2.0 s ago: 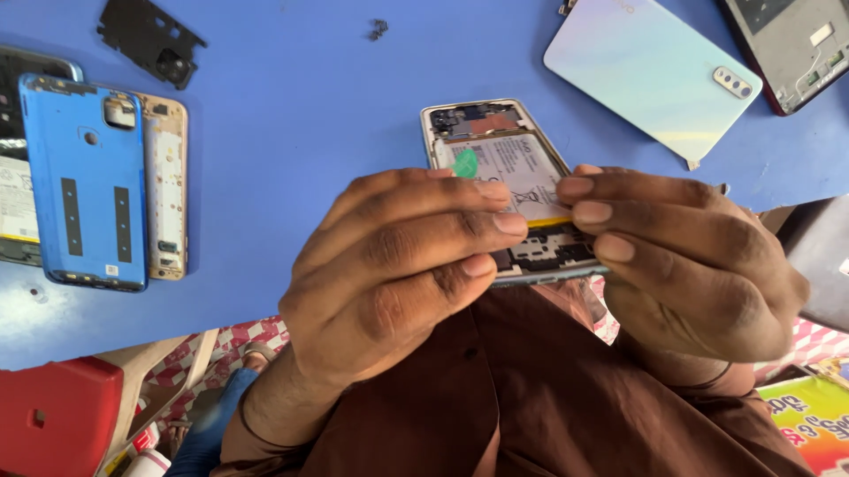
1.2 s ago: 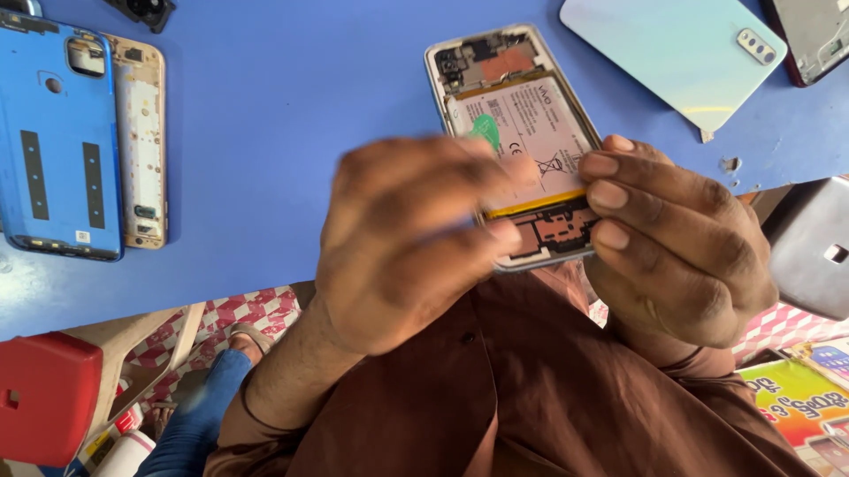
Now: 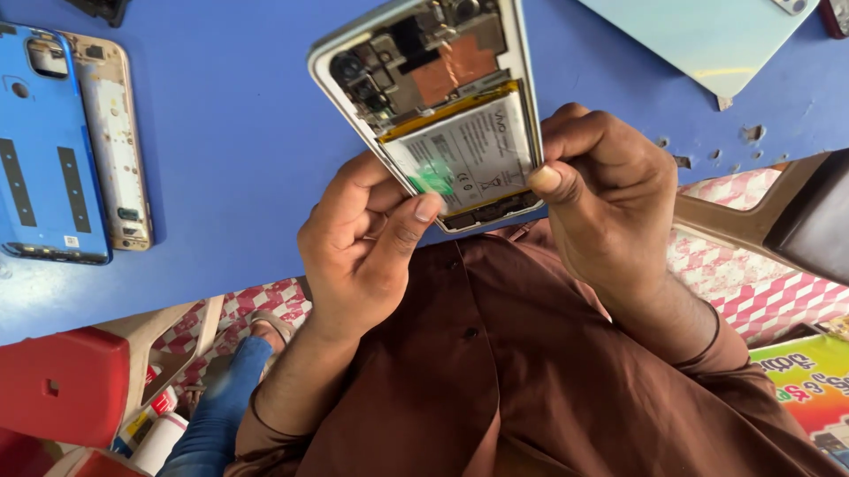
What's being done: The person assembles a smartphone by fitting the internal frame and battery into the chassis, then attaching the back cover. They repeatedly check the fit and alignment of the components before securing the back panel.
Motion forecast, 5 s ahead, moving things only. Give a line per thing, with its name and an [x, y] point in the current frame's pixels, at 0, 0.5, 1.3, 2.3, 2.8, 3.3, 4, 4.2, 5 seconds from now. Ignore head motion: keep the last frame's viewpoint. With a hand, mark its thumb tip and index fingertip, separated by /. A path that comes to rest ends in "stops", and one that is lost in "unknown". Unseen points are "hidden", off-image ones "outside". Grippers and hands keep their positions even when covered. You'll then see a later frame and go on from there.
opened smartphone with exposed battery: [444, 133] [479, 142] [519, 155] [505, 171] [494, 176] [501, 167] [499, 157] [505, 150] [512, 162]
left hand: [426, 204]/[408, 160] [435, 202]/[419, 149] [461, 227]/[452, 167] [445, 197]/[442, 147] [431, 161]/[436, 137] [437, 179]/[454, 159] [430, 165]/[436, 158] [426, 194]/[440, 164] [420, 193]/[425, 176]
right hand: [535, 173]/[539, 176] [554, 157]/[545, 156] [597, 124]/[575, 132] [560, 123]/[573, 127] [547, 122]/[556, 129] [562, 110]/[568, 117] [544, 123]/[554, 135] [546, 121]/[556, 136] [558, 116]/[565, 137]

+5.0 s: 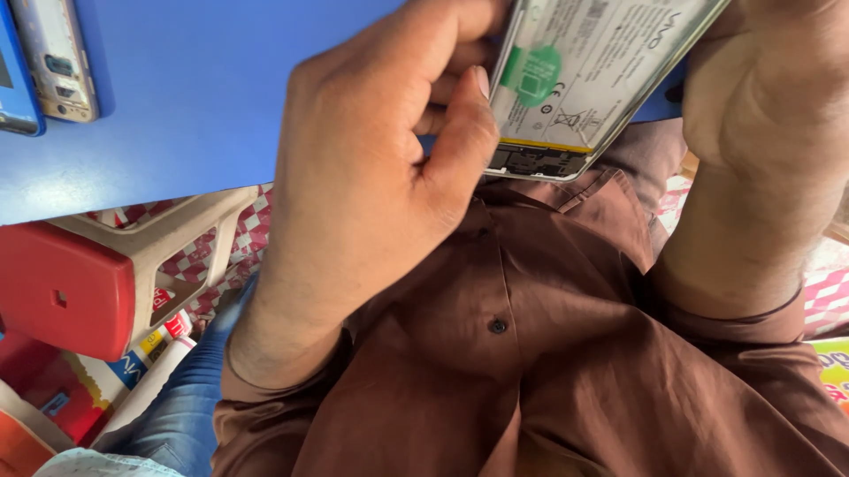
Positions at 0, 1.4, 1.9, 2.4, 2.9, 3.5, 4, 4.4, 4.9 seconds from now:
opened smartphone with exposed battery: [610, 46] [576, 41] [597, 75] [583, 87] [574, 135] [601, 104] [548, 20] [494, 18] [538, 28]
left hand: [474, 79]/[489, 40] [502, 75]/[501, 50] [542, 39]/[531, 56] [519, 20]/outside [554, 41]/[551, 34] [536, 191]/[540, 137] [443, 49]/outside [467, 53]/[497, 19] [468, 68]/outside
right hand: outside/[683, 28] outside/[690, 26] outside outside [619, 16]/outside outside outside [760, 13]/outside [668, 60]/outside

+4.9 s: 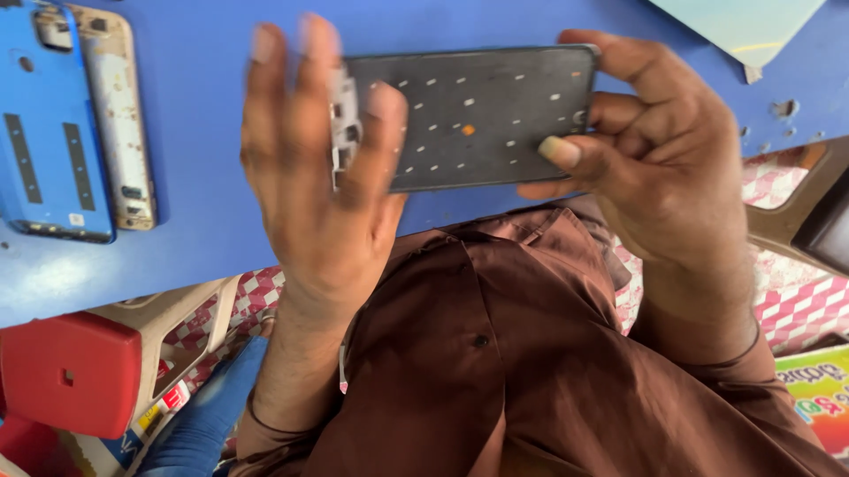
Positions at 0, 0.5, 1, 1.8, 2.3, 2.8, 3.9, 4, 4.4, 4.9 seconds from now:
opened smartphone with exposed battery: [462, 119] [481, 122] [491, 113] [487, 97] [503, 118] [510, 171] [470, 119] [465, 115] [455, 120] [463, 125]
left hand: [417, 147]/[379, 94] [429, 202]/[289, 90] [400, 177]/[318, 83] [346, 161]/[311, 84] [361, 194]/[353, 86] [388, 288]/[389, 185] [402, 143]/[371, 127] [402, 146]/[373, 134] [417, 151]/[387, 136] [438, 163]/[414, 132]
right hand: [557, 133]/[572, 47] [585, 127]/[610, 25] [578, 118]/[635, 22] [592, 94]/outside [601, 92]/outside [609, 125]/outside [520, 186]/[542, 96] [509, 174]/[546, 92] [489, 167]/[510, 117] [506, 162]/[518, 123]

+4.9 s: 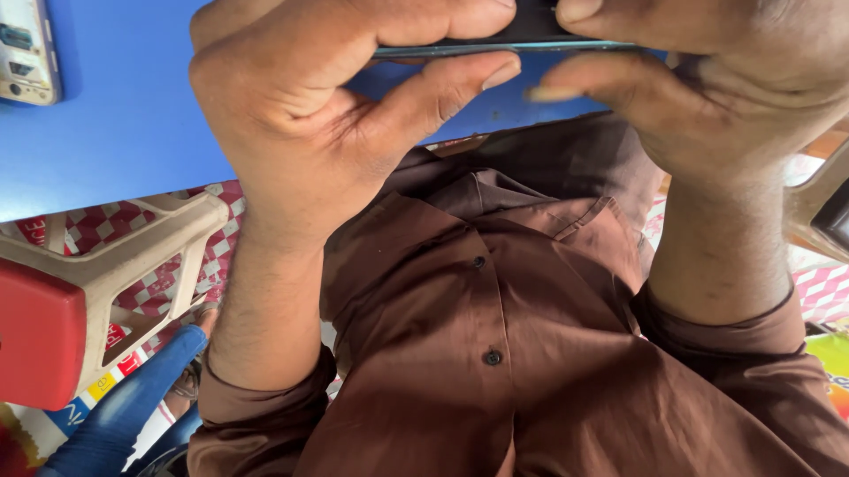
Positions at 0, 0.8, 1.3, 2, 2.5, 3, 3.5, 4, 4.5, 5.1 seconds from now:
opened smartphone with exposed battery: [531, 21] [532, 17] [543, 10] [534, 39] [458, 10] [567, 8] outside outside [581, 14] [557, 35]
left hand: [496, 69]/[476, 9] [512, 54]/[477, 3] [505, 44]/[465, 3] [488, 83]/[439, 28] [438, 30]/outside [448, 67]/[451, 38] [503, 108]/[504, 51] outside outside outside
right hand: [566, 92]/[598, 31] [559, 96]/[623, 10] [593, 93]/[634, 4] [626, 132]/[647, 51] [657, 23]/[662, 51] outside outside outside outside [642, 2]/outside

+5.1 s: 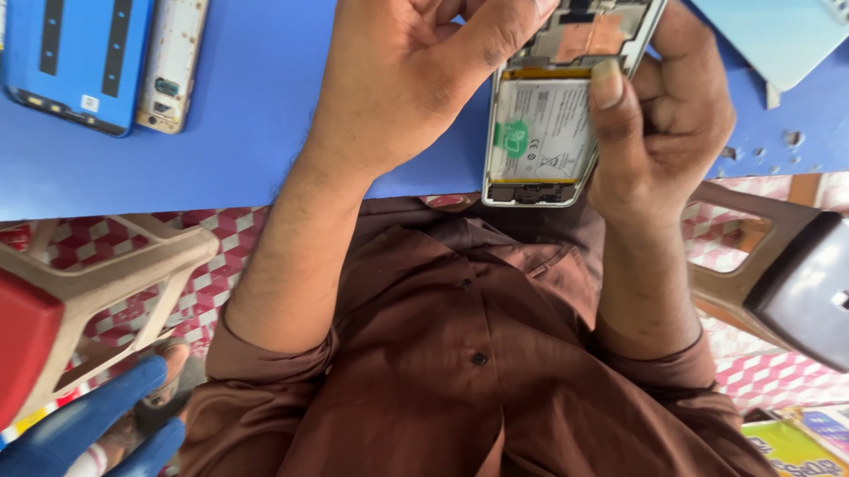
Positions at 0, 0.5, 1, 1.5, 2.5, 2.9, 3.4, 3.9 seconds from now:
opened smartphone with exposed battery: [557, 86] [550, 101] [534, 117] [510, 79] [505, 97] [533, 76] [546, 60] [522, 30]
left hand: [529, 8]/[518, 25] [541, 7]/[530, 21] [591, 10]/[529, 55] outside/[489, 9] [528, 29]/[496, 29] [492, 59]/[488, 40] [501, 51]/[479, 96] [453, 12]/[466, 48]
right hand: [607, 75]/[627, 21] [584, 87]/[611, 36] [561, 95]/[593, 41] [575, 74]/[574, 72] [559, 81]/[556, 76] [621, 55]/[594, 64] [615, 54]/[613, 83] [602, 80]/[588, 31]

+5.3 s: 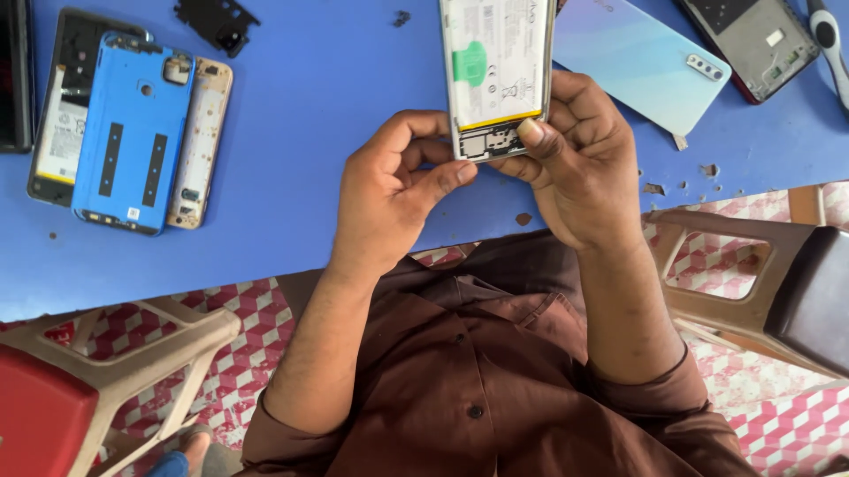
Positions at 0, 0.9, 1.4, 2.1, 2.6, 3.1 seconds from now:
opened smartphone with exposed battery: [497, 40] [482, 60] [477, 74] [434, 102] [425, 107] [402, 98]
left hand: [468, 165]/[458, 131] [452, 156]/[445, 111] [426, 136]/[438, 111] [408, 129]/[428, 124] [413, 145]/[418, 126] [400, 141]/[402, 127]
right hand: [530, 119]/[526, 74] [515, 130]/[509, 96] [508, 127]/[501, 99] [482, 154]/[479, 121] [479, 157]/[477, 131] [673, 98]/[718, 63]

